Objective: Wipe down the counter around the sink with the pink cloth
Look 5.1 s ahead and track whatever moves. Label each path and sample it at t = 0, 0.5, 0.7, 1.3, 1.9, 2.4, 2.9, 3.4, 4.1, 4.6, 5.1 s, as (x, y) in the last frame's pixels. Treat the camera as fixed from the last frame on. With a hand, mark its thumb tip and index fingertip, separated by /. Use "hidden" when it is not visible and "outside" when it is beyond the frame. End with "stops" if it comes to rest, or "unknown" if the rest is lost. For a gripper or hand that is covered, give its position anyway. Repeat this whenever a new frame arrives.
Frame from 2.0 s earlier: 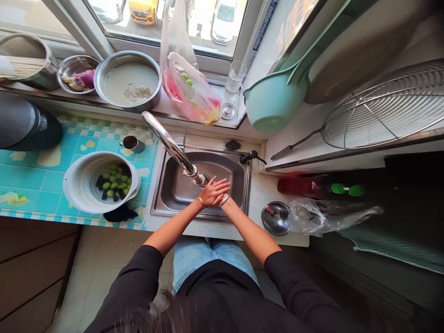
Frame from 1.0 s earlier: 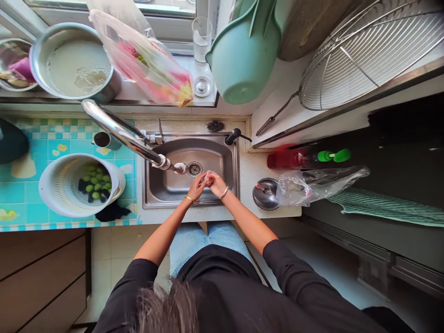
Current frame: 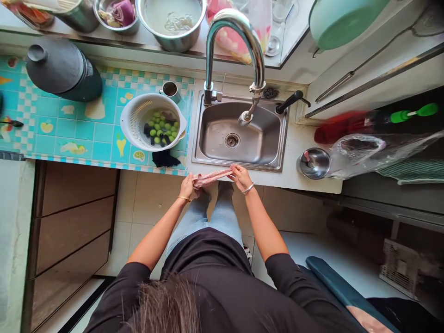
pink cloth: (212, 177) (196, 187) (197, 180) (207, 179) (159, 188) (179, 196) (186, 149) (191, 118) (192, 117) (196, 158) (219, 167)
dark navy cloth: (165, 159) (165, 159) (165, 157) (135, 155) stops
left hand: (194, 170)/(197, 180) (181, 179)/(179, 176) (181, 166)/(176, 159) (186, 176)/(190, 177) unknown
right hand: (227, 164)/(231, 168) (204, 192)/(200, 185) (208, 190)/(204, 181) (202, 193)/(198, 174) (187, 216)/(170, 208) (178, 170)/(164, 168) (208, 185)/(208, 180) (209, 177)/(211, 171) (224, 175)/(222, 173) (222, 181)/(218, 178) (229, 189)/(225, 188)

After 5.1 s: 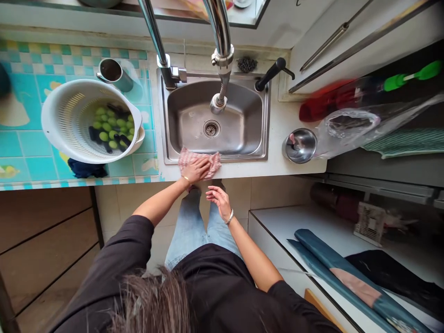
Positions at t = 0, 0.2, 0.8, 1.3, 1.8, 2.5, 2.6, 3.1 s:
pink cloth: (200, 164) (234, 165) (191, 169) (195, 166) (255, 165) (272, 170) (275, 167) (278, 140)
small steel bowl with pink spoon: (300, 146) (300, 146) (300, 146) (300, 146) (300, 146) (283, 140) (281, 139) (157, 163)
left hand: (208, 172)/(211, 165) (241, 172)/(245, 163) (193, 174)/(199, 165) (203, 180)/(211, 171) (265, 175)/(272, 167) unknown
right hand: (212, 191)/(209, 188) (224, 190)/(221, 187) (223, 188)/(221, 186) (201, 194)/(200, 184) (262, 177)/(265, 169) (260, 166)/(262, 159) (262, 164)/(264, 156) (268, 140)/(266, 129)

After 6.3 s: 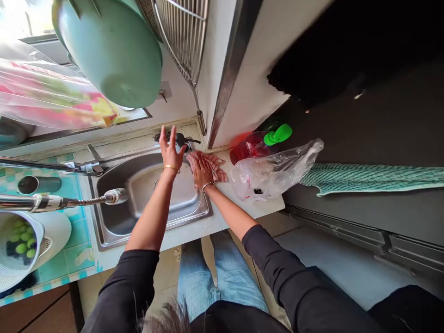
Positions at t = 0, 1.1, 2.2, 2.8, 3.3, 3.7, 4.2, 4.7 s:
pink cloth: (209, 166) hidden (212, 183) (214, 179) (210, 203) (204, 213) (230, 189) (241, 205)
clear plastic bag: (269, 174) (269, 174) (269, 174) (269, 174) (284, 177) (227, 187) (242, 169) (224, 160)
left hand: (182, 149)/(177, 133) (185, 133)/(180, 130) (186, 134)/(182, 133) (213, 171)/(200, 148) (282, 198)/(281, 178) (225, 195)/(219, 183) (258, 152)/(245, 132) (257, 147)/(249, 145)

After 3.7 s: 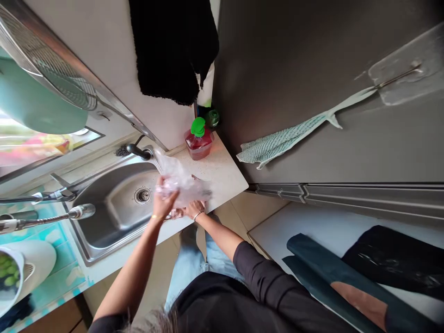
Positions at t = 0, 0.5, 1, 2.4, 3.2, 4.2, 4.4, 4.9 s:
pink cloth: (181, 211) (200, 184) (214, 195) (187, 174) (214, 147) (214, 155) (207, 182) (223, 162)
clear plastic bag: (180, 181) (194, 163) (172, 159) (154, 228) (166, 212) (157, 169) (178, 174) (147, 212)
red soap bottle with green pump: (199, 142) (201, 141) (194, 148) (159, 203) (171, 193) (185, 151) (185, 152) (179, 157)
left hand: (179, 188)/(174, 180) (201, 146)/(187, 131) (197, 141)/(192, 142) (154, 202)/(152, 202) (168, 190)/(166, 191) (185, 146)/(178, 148) (189, 147)/(179, 145) (148, 199)/(139, 194)
right hand: (182, 204)/(182, 202) (195, 185)/(192, 175) (209, 205)/(207, 193) (177, 182)/(171, 175) (205, 149)/(204, 141) (204, 166)/(205, 154) (193, 196)/(190, 186) (217, 171)/(217, 160)

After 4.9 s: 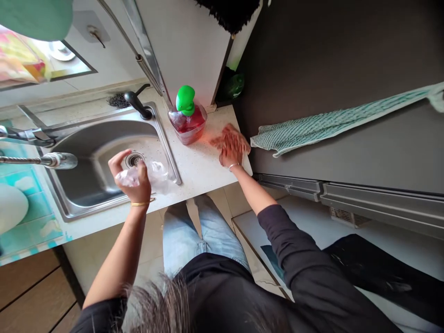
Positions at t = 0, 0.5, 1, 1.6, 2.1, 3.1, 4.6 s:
pink cloth: (231, 142) (197, 168) (209, 168) (204, 167) (225, 149) (189, 188) (136, 208)
clear plastic bag: (142, 176) (160, 173) (143, 174) (145, 168) (190, 163) (215, 145) (215, 145)
left hand: (144, 162)/(134, 153) (155, 165)/(146, 157) (146, 186)/(139, 173) (150, 174)/(138, 159) (194, 167)/(192, 167) (156, 193)/(157, 181) (133, 227)/(127, 214)
right hand: (222, 150)/(225, 138) (189, 185)/(184, 175) (193, 184)/(192, 171) (190, 184)/(187, 173) (216, 159)/(216, 148) (184, 199)/(181, 189) (131, 217)/(127, 207)

